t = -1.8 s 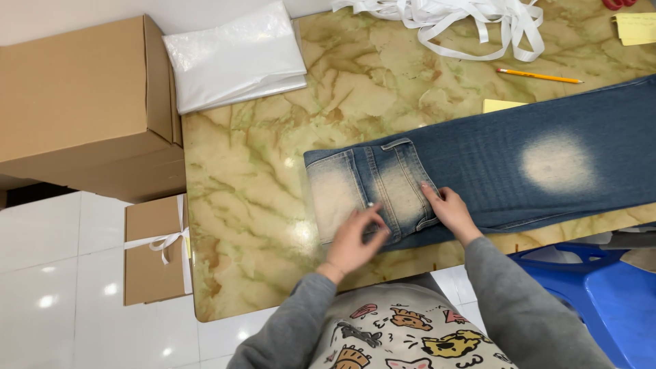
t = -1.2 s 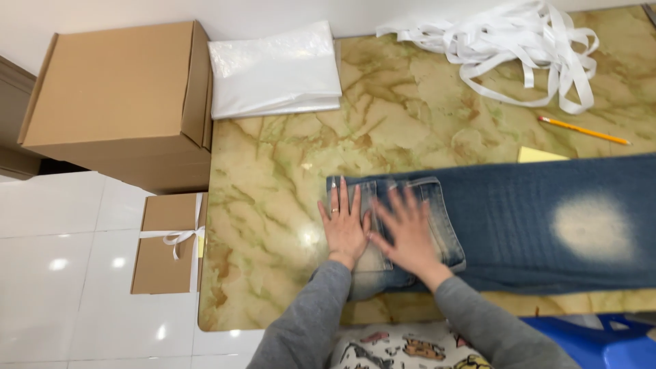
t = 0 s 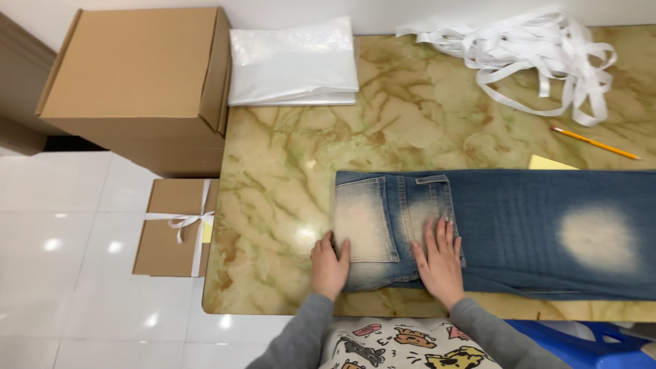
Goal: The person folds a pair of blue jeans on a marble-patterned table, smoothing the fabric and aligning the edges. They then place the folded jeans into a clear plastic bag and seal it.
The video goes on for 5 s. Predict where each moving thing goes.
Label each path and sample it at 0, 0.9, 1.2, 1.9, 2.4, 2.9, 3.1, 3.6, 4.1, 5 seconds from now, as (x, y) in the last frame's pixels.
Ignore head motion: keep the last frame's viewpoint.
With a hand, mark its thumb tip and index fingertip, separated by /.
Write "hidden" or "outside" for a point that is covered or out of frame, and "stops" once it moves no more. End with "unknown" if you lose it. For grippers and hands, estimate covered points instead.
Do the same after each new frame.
blue jeans: (494, 233) (514, 234) (514, 233) (469, 235) (465, 237) (465, 235) (464, 237) (463, 236) (464, 233) (466, 237)
left hand: (349, 241)/(331, 232) (344, 221)/(337, 230) (344, 219)/(337, 229) (425, 196)/(403, 199) (418, 259)/(410, 255) (372, 214)/(357, 186) (373, 210)/(357, 181) (371, 216)/(359, 187) (375, 266)/(361, 235) (341, 213)/(318, 194)
right hand: (414, 243)/(427, 221) (445, 237)/(446, 246) (446, 241)/(454, 243) (396, 200)/(378, 212) (458, 203)/(425, 222) (431, 227)/(436, 228) (434, 228)/(436, 229) (384, 211)/(388, 182) (394, 266)/(398, 230) (428, 203)/(440, 186)

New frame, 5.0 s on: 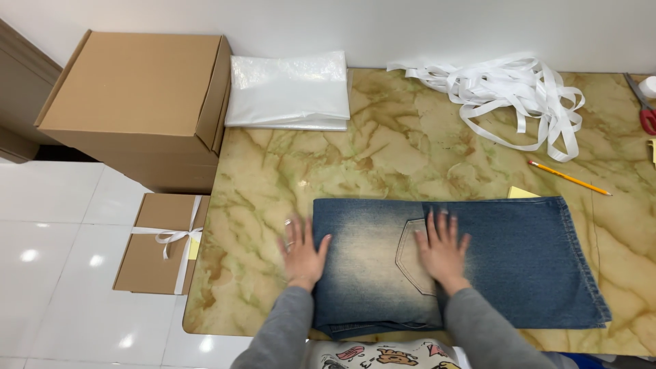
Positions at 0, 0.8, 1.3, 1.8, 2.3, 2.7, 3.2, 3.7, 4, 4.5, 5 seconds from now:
blue jeans: (451, 264) (452, 268) (399, 250) (406, 263) (417, 264) (416, 263) (419, 259) (422, 255) (413, 256) (413, 263) (417, 262)
left hand: (331, 235)/(309, 216) (331, 253)/(333, 256) (449, 247)/(426, 243) (404, 275)/(407, 274) (366, 253)/(353, 250) (373, 257)/(350, 249) (419, 230)/(422, 200) (404, 256)/(398, 224) (394, 277)/(390, 245) (352, 265)/(340, 258) (363, 269)/(348, 263)
right hand: (415, 229)/(427, 212) (415, 282)/(426, 257) (408, 231)/(383, 238) (447, 269)/(437, 276) (480, 274)/(462, 272) (478, 267)/(478, 272) (423, 237)/(428, 214) (445, 250)/(462, 222) (434, 294)/(450, 263) (480, 310)/(478, 330) (468, 297)/(478, 316)

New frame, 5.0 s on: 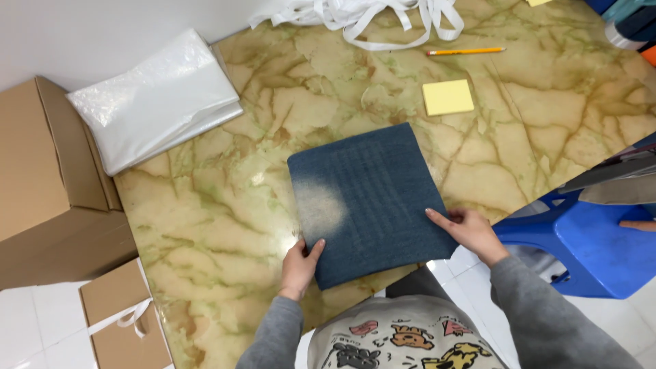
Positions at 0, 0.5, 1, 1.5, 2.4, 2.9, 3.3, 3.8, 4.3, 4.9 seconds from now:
blue jeans: (369, 205) (373, 202) (349, 205) (265, 235) (268, 216) (259, 219) (249, 231) (253, 238) (255, 225) (255, 225)
left hand: (326, 238)/(312, 240) (330, 239)/(312, 240) (284, 247)/(283, 265) (214, 273)/(175, 275) (241, 265)/(159, 305) (278, 253)/(212, 275) (287, 254)/(226, 270) (182, 207)/(152, 208) (189, 171)/(192, 168) (169, 161)/(147, 138)
right hand: (423, 212)/(442, 221) (426, 208)/(435, 215) (388, 208)/(398, 198) (235, 250)/(211, 216) (157, 259)/(129, 253) (227, 258)/(204, 252) (242, 191)/(226, 167) (288, 111)/(276, 97) (292, 87)/(286, 92) (246, 99)/(245, 86)

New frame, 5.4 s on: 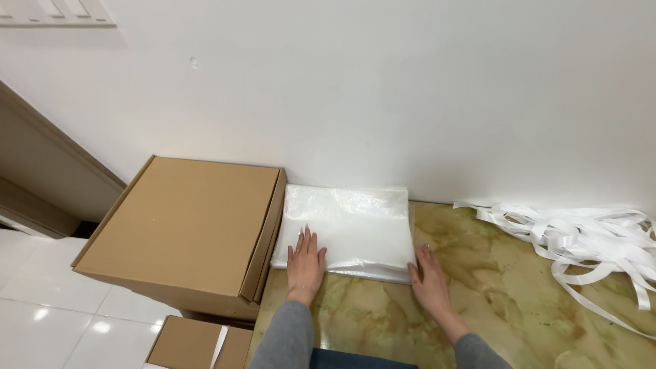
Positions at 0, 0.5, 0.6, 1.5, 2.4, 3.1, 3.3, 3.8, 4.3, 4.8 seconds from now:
clear plastic zip bag: (343, 230) (347, 228) (347, 227) (342, 336) outside outside outside outside outside outside
left hand: (323, 248)/(314, 233) (323, 245)/(322, 243) (321, 246)/(322, 247) (345, 350)/(316, 329) outside outside outside (517, 347)/(514, 333) outside outside
right hand: (410, 264)/(417, 246) (404, 260)/(419, 237) (401, 253)/(427, 225) (377, 280)/(353, 250) (379, 310)/(404, 294) outside outside outside outside outside

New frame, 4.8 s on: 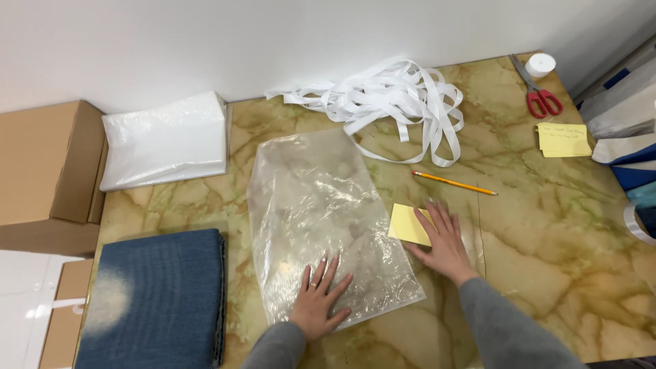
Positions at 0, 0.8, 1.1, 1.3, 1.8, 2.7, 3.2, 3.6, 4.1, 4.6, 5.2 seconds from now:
clear plastic zip bag: (328, 228) (335, 240) (341, 239) (350, 239) (358, 244) (344, 241) (349, 239) (348, 242) (334, 227) (329, 220) (327, 221)
blank yellow sticky note pad: (412, 224) (495, 232) stops
left hand: (352, 310)/(353, 274) (335, 359)/(329, 315) (281, 311)/(276, 293) (275, 248)/(261, 240) (274, 172)/(264, 170) (350, 354)/(347, 344) (275, 362)/(273, 344) (268, 353)/(270, 349) (241, 328)/(244, 326) (245, 318)/(244, 318) (288, 316)/(272, 289)
right hand: (407, 245)/(415, 210) (372, 307)/(362, 282) (335, 336)/(327, 306) (341, 318)/(337, 302) (344, 263)/(341, 243) (421, 344)/(420, 330) (342, 347)/(341, 326) (274, 361)/(276, 347) (341, 320)/(349, 318) (405, 308)/(413, 307) (360, 296)/(361, 259)

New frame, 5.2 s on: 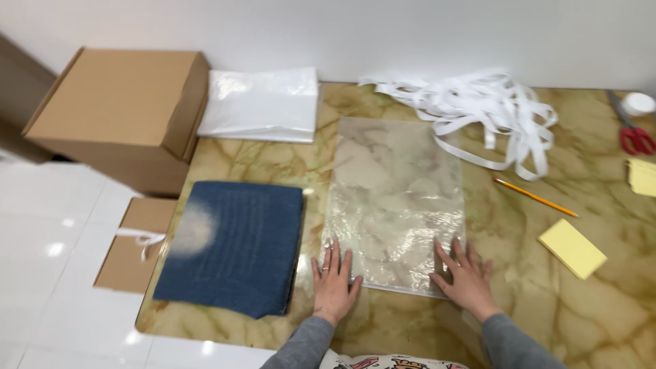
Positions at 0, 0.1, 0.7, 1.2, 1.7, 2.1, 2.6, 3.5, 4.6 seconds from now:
blue jeans: (235, 247) (235, 247) (237, 243) (239, 250) (310, 295) outside (441, 363) (438, 367) (454, 347)
clear plastic zip bag: (396, 205) (398, 204) (406, 199) (406, 199) (406, 199) (387, 201) (387, 197) (392, 193) (418, 198)
left hand: (362, 277)/(349, 249) (355, 272)/(347, 251) (148, 260)/(145, 255) (186, 232)/(186, 229) (253, 257)/(253, 246) (356, 281)/(368, 285) (372, 286)/(366, 275) (385, 281)/(383, 274) (370, 278)/(366, 274)
right hand: (430, 275)/(437, 242) (426, 268)/(434, 239) (277, 226)/(309, 227) (250, 232)/(269, 236) (352, 305)/(355, 296) outside outside outside outside

